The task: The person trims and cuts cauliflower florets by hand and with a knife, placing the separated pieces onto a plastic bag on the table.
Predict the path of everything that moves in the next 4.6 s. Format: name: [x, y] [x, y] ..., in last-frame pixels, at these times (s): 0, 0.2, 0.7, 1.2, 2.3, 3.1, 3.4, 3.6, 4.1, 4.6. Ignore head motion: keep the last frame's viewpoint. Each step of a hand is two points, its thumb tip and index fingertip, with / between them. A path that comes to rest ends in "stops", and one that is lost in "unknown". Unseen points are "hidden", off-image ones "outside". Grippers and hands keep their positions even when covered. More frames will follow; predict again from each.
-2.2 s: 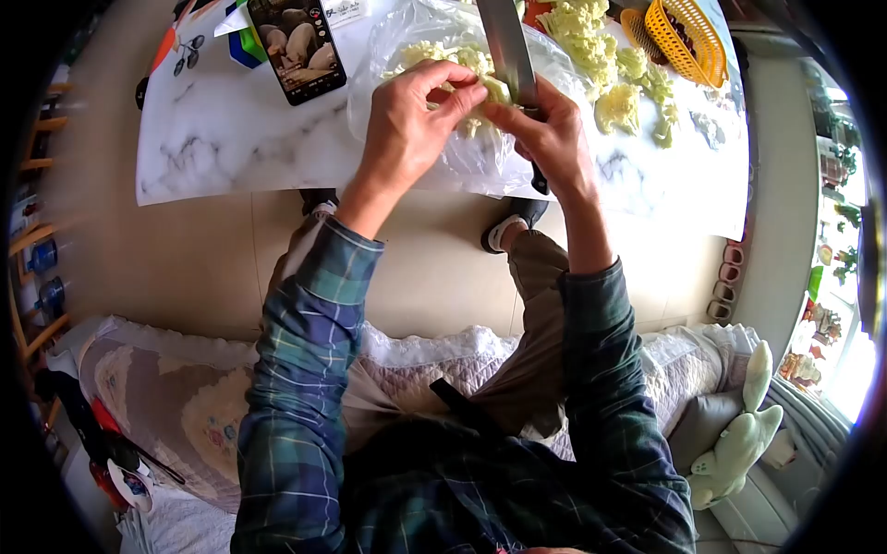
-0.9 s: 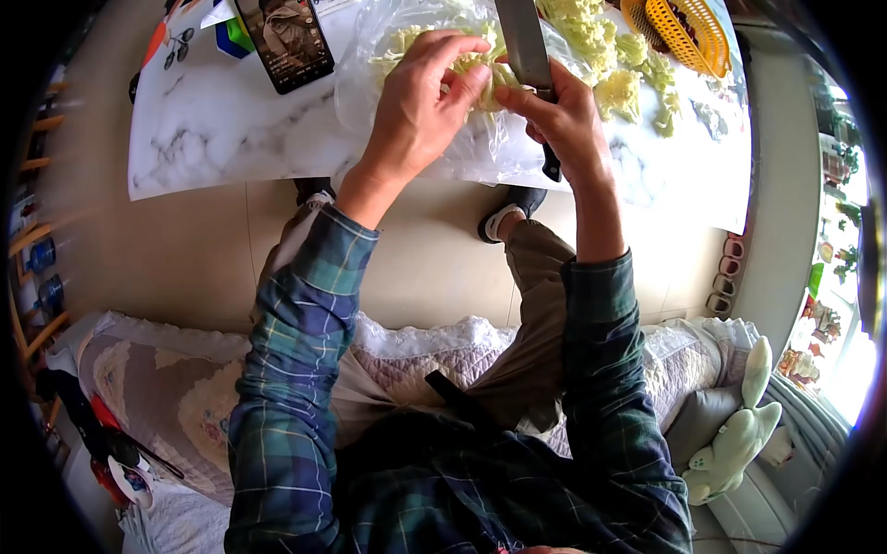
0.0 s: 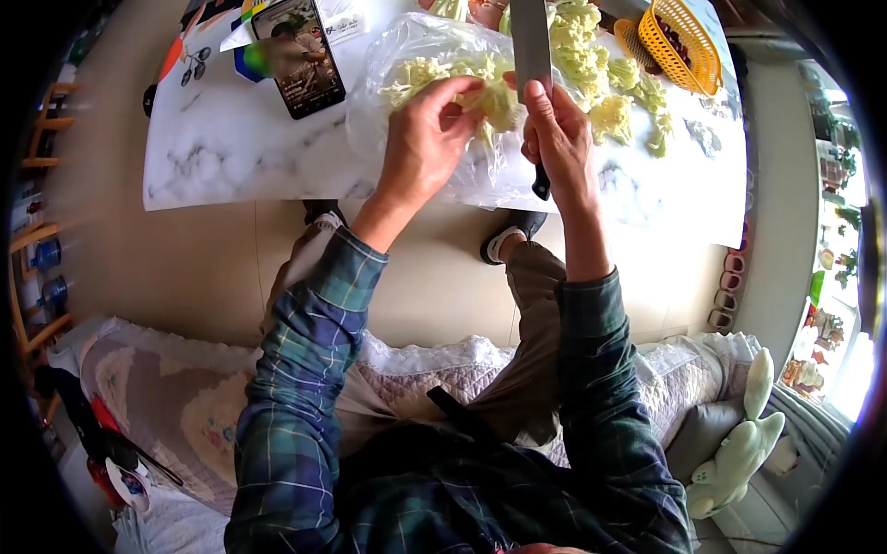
kitchen knife with black handle: [534, 69] [542, 69] [506, 85] [505, 81] [503, 81] [511, 83] [488, 87] [502, 87] [523, 81] [521, 85]
small cauliflower floret: [485, 100] [470, 89] [465, 87] [463, 85] [476, 91] [479, 94] [466, 103] [476, 105] [491, 101] [483, 90]
left hand: [477, 113]/[477, 83] [464, 101]/[463, 72] [461, 97]/[460, 72] [458, 95]/[457, 74] [469, 100]/[471, 86] [479, 102]/[472, 84] [482, 105]/[474, 91] [466, 93]/[458, 90] [469, 85]/[469, 56] [474, 100]/[467, 83]
right hand: [528, 87]/[511, 85] [536, 89]/[511, 95] [501, 98]/[483, 97] [499, 97]/[483, 101] [495, 99]/[489, 85] [503, 94]/[496, 105] [493, 110]/[491, 94] [496, 106]/[492, 96] [529, 85]/[502, 98] [529, 83]/[495, 73]

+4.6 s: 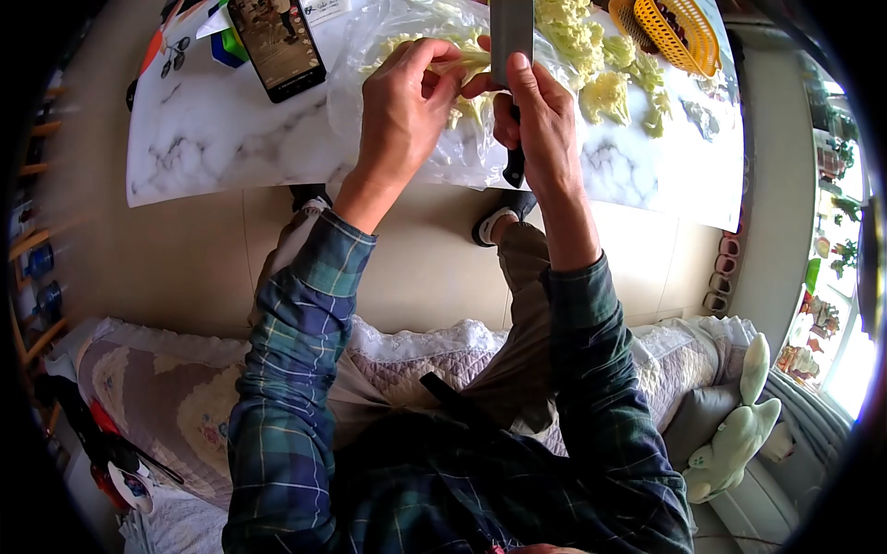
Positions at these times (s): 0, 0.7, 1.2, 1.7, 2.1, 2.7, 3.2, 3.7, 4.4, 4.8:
kitchen knife with black handle: [511, 58] [501, 55] [499, 51] [501, 46] [495, 43] [519, 52] [503, 55] [522, 51] [513, 48] [500, 49]
small cauliflower floret: [471, 64] [469, 64] [471, 69] [475, 77] [467, 78] [495, 67] [478, 69] [501, 70] [492, 60] [477, 62]
left hand: [461, 75]/[454, 57] [456, 76]/[457, 60] [464, 72]/[459, 68] [482, 79]/[465, 72] [459, 61]/[449, 61] [438, 56]/[431, 54] [452, 65]/[454, 41] [449, 59]/[457, 49] [463, 65]/[454, 46] [476, 64]/[461, 66]
right hand: [520, 55]/[484, 46] [494, 63]/[477, 68] [495, 65]/[489, 78] [499, 66]/[498, 84] [488, 62]/[480, 71] [485, 76]/[492, 80] [478, 68]/[481, 86] [512, 54]/[504, 75] [499, 55]/[492, 73] [481, 63]/[476, 66]

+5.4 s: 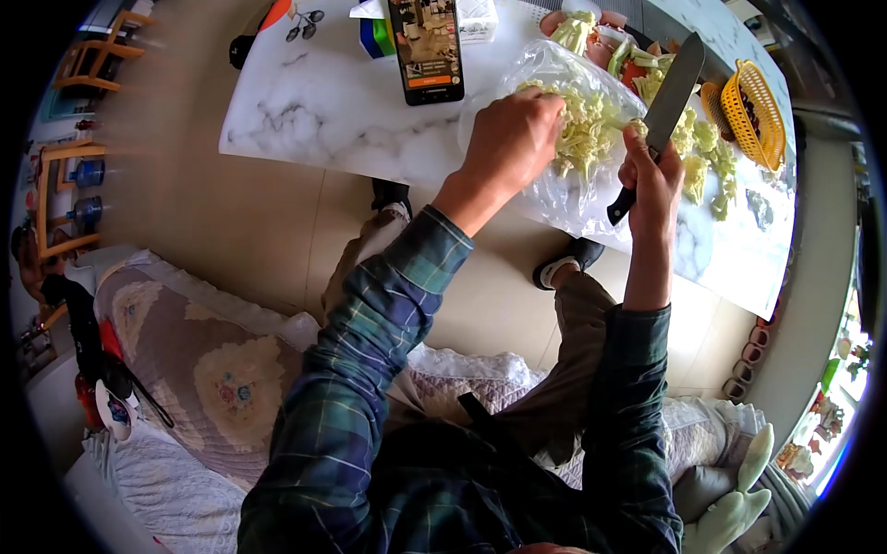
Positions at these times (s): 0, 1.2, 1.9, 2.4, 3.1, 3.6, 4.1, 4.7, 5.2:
kitchen knife with black handle: [661, 122] [638, 117] [636, 114] [624, 113] [625, 116] [615, 113] [622, 115] [617, 120] [740, 191]
small cauliflower floret: [636, 129] [608, 111] [590, 108] [585, 105] [595, 111] [600, 117] [596, 115] hidden hidden
left hand: [554, 120]/[553, 111] [593, 118]/[586, 109] [571, 113]/[569, 101] [564, 108]/[567, 95] [575, 115]/[577, 106] [578, 123]/[582, 112] [588, 119]/[584, 112] [572, 120]/[572, 100] [599, 121]/[616, 113]
right hand: [626, 130]/[629, 134] [602, 124]/[604, 120] [635, 124]/[607, 108] [623, 123]/[595, 120] [621, 122]/[596, 110] [608, 121]/[590, 119] [620, 120]/[599, 116] [621, 123]/[588, 116] [747, 190]/[727, 166]

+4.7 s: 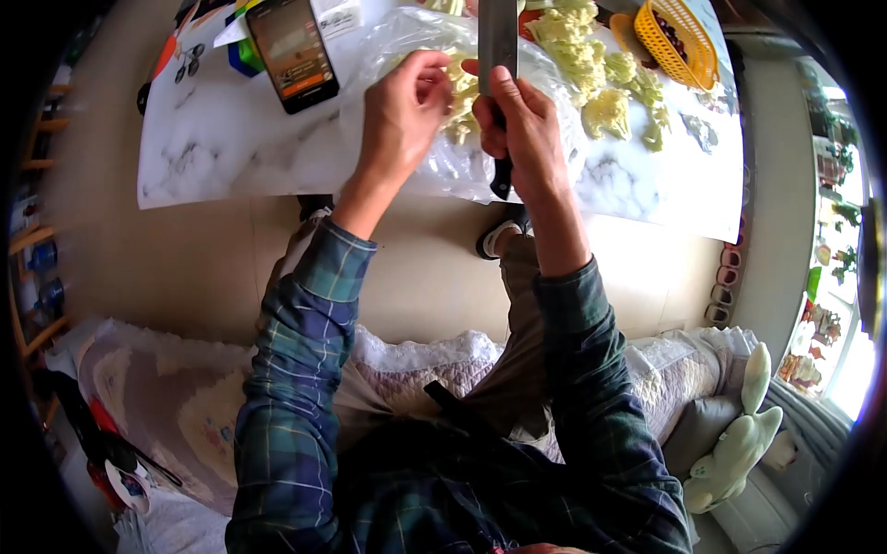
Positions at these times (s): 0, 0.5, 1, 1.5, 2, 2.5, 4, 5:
kitchen knife with black handle: [498, 66] [668, 112] [678, 120] [662, 114] [671, 121] [662, 98] [531, 97] [524, 133]
long-stemmed cauliflower floret: hidden [574, 6] [574, 6] [574, 6] [566, 5] [594, 21] [457, 103] [456, 129]
left hand: [450, 80]/[447, 60] [474, 73]/[493, 59] [539, 2]/outside outside outside [533, 15]/[529, 3] [479, 113]/[474, 101] [479, 170]/[481, 150]
right hand: [501, 69]/[467, 71] [675, 110]/[647, 89] [687, 118]/[667, 98] [673, 110]/[650, 89] [681, 119]/[661, 98] [661, 91]/[637, 77] [518, 122]/[501, 111] [512, 155]/[525, 106]

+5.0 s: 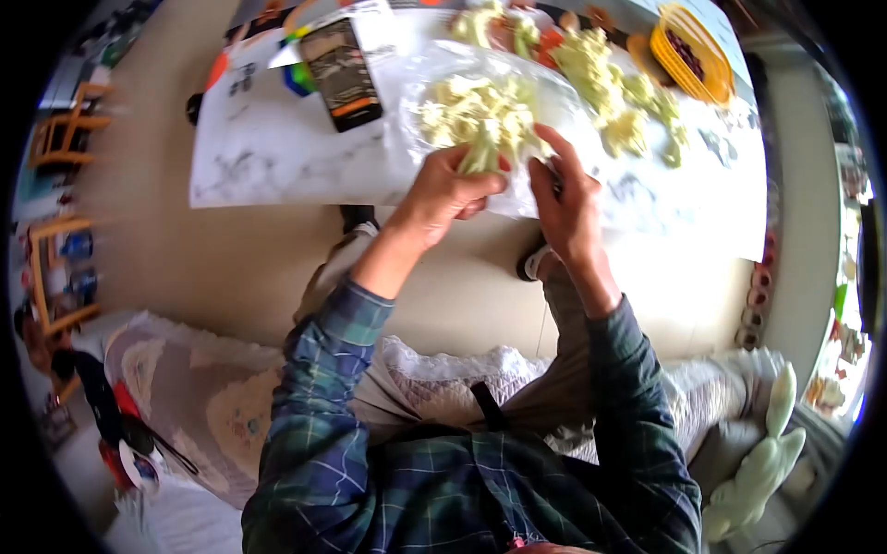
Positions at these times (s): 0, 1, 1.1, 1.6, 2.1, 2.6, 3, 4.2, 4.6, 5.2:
kitchen knife with black handle: [543, 152] [491, 160] [493, 158] [471, 162] [488, 158] [473, 162] [477, 158] [474, 163] [485, 158] [483, 165]
long-stemmed cauliflower floret: [484, 150] [477, 170] [477, 167] [465, 170] stops
left hand: [504, 185]/[506, 168] [490, 199]/[487, 193] [489, 195]/[484, 192] [494, 187]/[490, 185] [487, 185]/[486, 186] [486, 181]/[483, 175] [487, 182]/[489, 175] [487, 176]/[484, 168] [494, 182]/[492, 175] [495, 181]/[490, 174]
right hand: [533, 172]/[543, 128] [517, 185]/[517, 141] [524, 184]/[520, 141] [500, 188]/[503, 138] [514, 182]/[507, 138] [508, 188]/[502, 139] [503, 180]/[504, 132] [509, 188]/[503, 146] [511, 184]/[508, 144] [515, 187]/[511, 151]

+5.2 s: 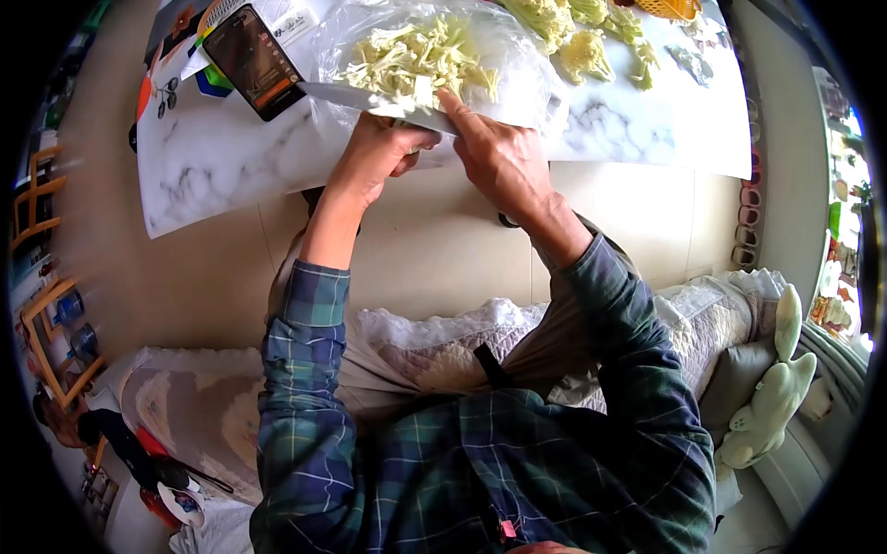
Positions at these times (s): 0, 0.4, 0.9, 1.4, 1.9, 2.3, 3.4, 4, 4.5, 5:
kitchen knife with black handle: [423, 118] [433, 117] [435, 98] [476, 64] [481, 60] [485, 58] [505, 50] [506, 50] [480, 54] [476, 60]
long-stemmed cauliflower floret: [401, 123] [405, 122] [417, 114] [422, 100] [432, 99] [441, 91] [477, 75] [480, 73] [451, 77] [438, 83]
left hand: [437, 133]/[430, 126] [431, 135]/[432, 119] [439, 131]/[439, 126] [443, 128]/[448, 110] [422, 88]/[435, 61] [440, 93]/[427, 89] [401, 60]/[403, 86] [378, 61]/[383, 72] [451, 79]/[427, 65] [428, 75]/[427, 65]
right hand: [464, 135]/[450, 96] [470, 132]/[456, 96] [475, 123]/[461, 89] [458, 81]/[446, 91] [441, 82]/[442, 79] [447, 70]/[451, 77] [464, 82]/[473, 67] [473, 94]/[478, 62] [459, 87]/[455, 67] [441, 85]/[452, 72]

